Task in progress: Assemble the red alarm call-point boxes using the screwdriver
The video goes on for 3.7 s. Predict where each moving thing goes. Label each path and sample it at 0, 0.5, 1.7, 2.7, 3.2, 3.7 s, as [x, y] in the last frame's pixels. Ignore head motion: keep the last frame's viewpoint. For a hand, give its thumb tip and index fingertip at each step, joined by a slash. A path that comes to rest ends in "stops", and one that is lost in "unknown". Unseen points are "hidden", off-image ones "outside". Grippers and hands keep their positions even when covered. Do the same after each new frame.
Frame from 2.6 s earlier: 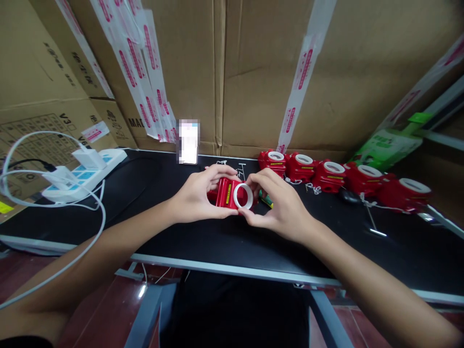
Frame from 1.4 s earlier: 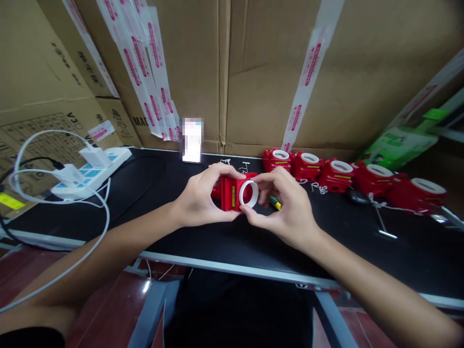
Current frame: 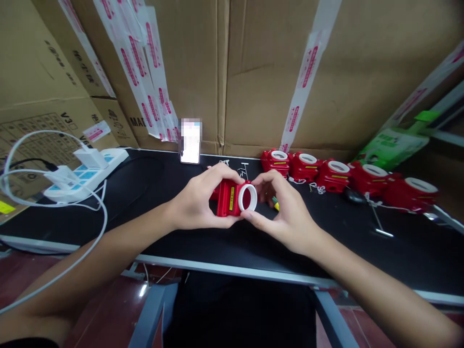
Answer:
red call-point front cover: [229, 198] [231, 197] [232, 208] [221, 158] [235, 188] [231, 187]
white plastic ring: [247, 198] [247, 200] [240, 170] stops
left hand: [241, 217]/[243, 186] [237, 215]/[242, 186] [231, 221]/[239, 192] [213, 159]/[206, 148] [224, 193]/[229, 172] [222, 195]/[227, 173]
right hand: [239, 214]/[254, 191] [245, 211]/[249, 191] [238, 175]/[238, 165] [243, 198]/[246, 171] [250, 206]/[245, 178] [247, 207]/[243, 183]

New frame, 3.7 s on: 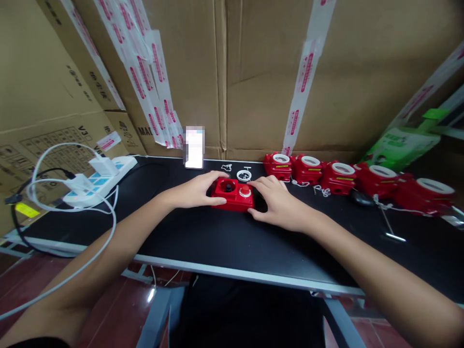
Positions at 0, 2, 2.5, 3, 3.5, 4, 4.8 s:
smartphone: [194, 147] [194, 147] [194, 146] [210, 126] [207, 143] stops
white charging cable: [113, 230] [113, 230] [139, 232] [168, 227] [158, 238] [163, 236] [162, 238]
right hand: [249, 210]/[245, 186] [223, 155]/[221, 155] [192, 145]/[197, 146] [211, 119]/[212, 125] [211, 136]/[210, 142] [207, 131]/[211, 137] [207, 134]/[207, 134]

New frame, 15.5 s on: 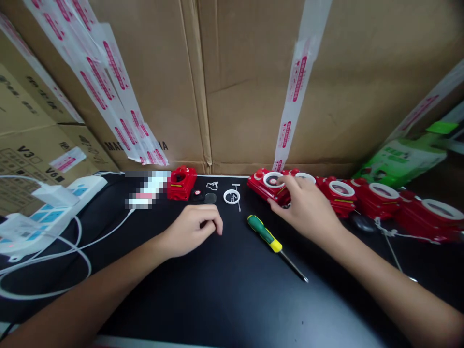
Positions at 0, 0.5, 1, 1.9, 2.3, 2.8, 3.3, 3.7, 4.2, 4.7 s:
red call-point box with white ring: [269, 186] [227, 232] [219, 241] [195, 208] [200, 231] [190, 220] [176, 217] stops
green and yellow screwdriver: [273, 243] [273, 243] [273, 243] [287, 238] [287, 231] [284, 225] [286, 230] stops
metal T-handle key on string: hidden [262, 203] [261, 230] [242, 224] [243, 234] [243, 234] [235, 253] [235, 242] [242, 263] [246, 265]
left hand: [210, 221]/[217, 235] [203, 229]/[214, 200] [213, 261]/[224, 226] [188, 224]/[192, 189] [190, 240]/[206, 213] [179, 231]/[195, 208] [193, 236]/[212, 227] [223, 249]/[236, 228] [226, 246]/[230, 243] [227, 243]/[229, 246]
right hand: [273, 197]/[277, 183] [245, 253]/[241, 236] [253, 250]/[257, 216] [283, 240]/[286, 238] [281, 228]/[284, 226] [270, 221]/[266, 213] [238, 247]/[240, 249] [245, 248]/[244, 250] [230, 253]/[235, 256] [230, 242]/[234, 248]

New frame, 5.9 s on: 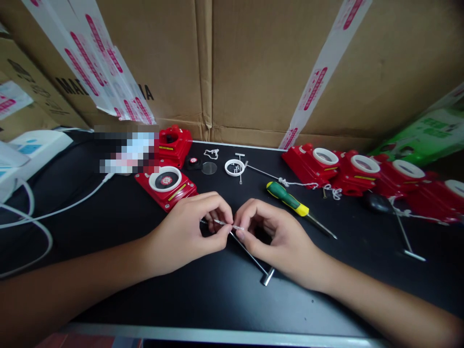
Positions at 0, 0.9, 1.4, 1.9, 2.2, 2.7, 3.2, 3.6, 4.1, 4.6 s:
metal T-handle key on string: [251, 256] [247, 259] [249, 261] [252, 265] [256, 269] [259, 275] [265, 287] [265, 295] [257, 282] [262, 290]
left hand: [227, 228]/[231, 229] [221, 229]/[225, 231] [227, 230]/[230, 234] [230, 234]/[232, 237] [232, 237]/[233, 242] [227, 238]/[234, 242] [226, 243]/[231, 244] [224, 246]/[224, 246] [224, 241]/[224, 242] [226, 245]/[224, 242]
right hand: [236, 233]/[244, 234] [238, 237]/[242, 239] [240, 233]/[238, 235] [241, 236]/[239, 237] [242, 238]/[242, 241] [246, 231]/[246, 239] [238, 236]/[238, 245] [233, 241]/[233, 247] [238, 236]/[235, 240] [234, 238]/[232, 242]

